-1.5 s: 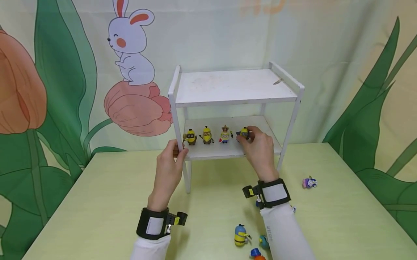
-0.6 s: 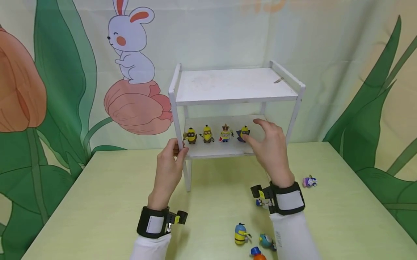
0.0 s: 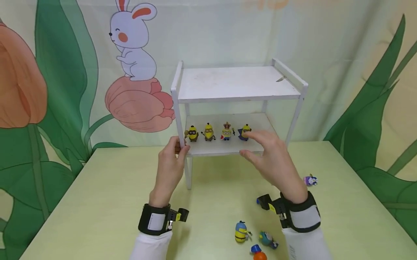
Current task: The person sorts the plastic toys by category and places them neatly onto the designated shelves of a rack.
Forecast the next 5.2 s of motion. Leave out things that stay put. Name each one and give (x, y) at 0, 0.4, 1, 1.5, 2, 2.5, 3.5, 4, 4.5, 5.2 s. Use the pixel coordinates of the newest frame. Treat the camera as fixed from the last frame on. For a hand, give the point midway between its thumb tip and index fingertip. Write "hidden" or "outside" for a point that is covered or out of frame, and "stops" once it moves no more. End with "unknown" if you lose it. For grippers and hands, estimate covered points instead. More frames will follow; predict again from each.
yellow minion figure with blue overalls: (242, 232) (242, 232) (242, 232) (238, 235) (237, 233) (235, 220) (250, 167) (263, 136) (268, 127) (264, 130)
right hand: (233, 143) (226, 177) (226, 227) (227, 230) (228, 225) (224, 213) (236, 164) (252, 135) (256, 124) (252, 127)

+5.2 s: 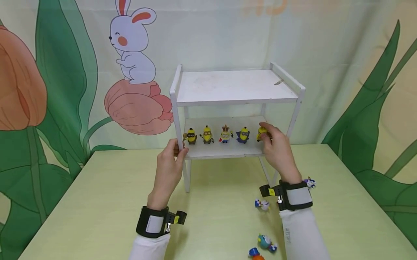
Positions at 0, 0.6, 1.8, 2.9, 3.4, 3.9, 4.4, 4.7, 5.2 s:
right hand: (251, 129) (250, 130) (247, 132) (249, 130) (249, 127) (251, 125) (271, 131) (287, 136) (295, 152)

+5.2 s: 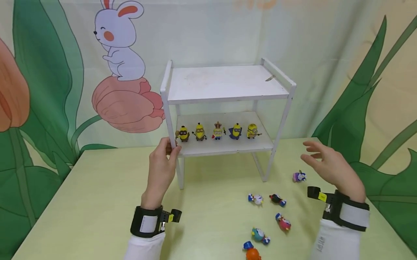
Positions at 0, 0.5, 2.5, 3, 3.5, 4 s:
Doraemon figure with purple and pink hat: (299, 177) (299, 177) (302, 165) (307, 157) (311, 152) (309, 148)
right hand: (286, 147) (279, 160) (283, 161) (288, 153) (293, 147) (291, 144)

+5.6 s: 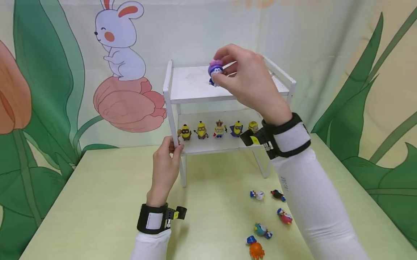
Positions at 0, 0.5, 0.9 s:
Doraemon figure with purple and pink hat: (216, 72) (187, 73) (181, 77)
right hand: (210, 76) (183, 76) (178, 79)

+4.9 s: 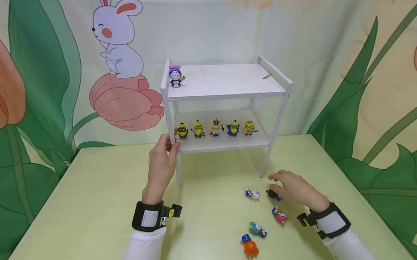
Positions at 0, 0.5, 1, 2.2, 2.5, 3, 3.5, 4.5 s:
Doraemon figure with black and red hat: (274, 194) (273, 193) (272, 192) (277, 185) (275, 182) (267, 172) (246, 145) (200, 75)
right hand: (258, 177) (258, 184) (257, 188) (258, 181) (257, 180) (250, 170) (233, 147) (195, 81)

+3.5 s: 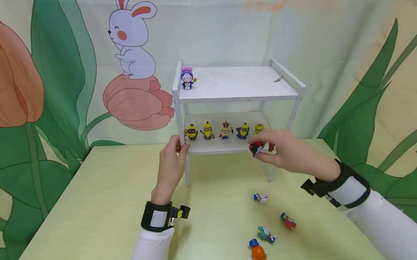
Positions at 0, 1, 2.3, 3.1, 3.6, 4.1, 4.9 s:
Doraemon figure with black and red hat: (257, 148) (212, 77) (208, 77) stops
right hand: (243, 149) (207, 83) (202, 81) (199, 79) (201, 87) (208, 130) (222, 191)

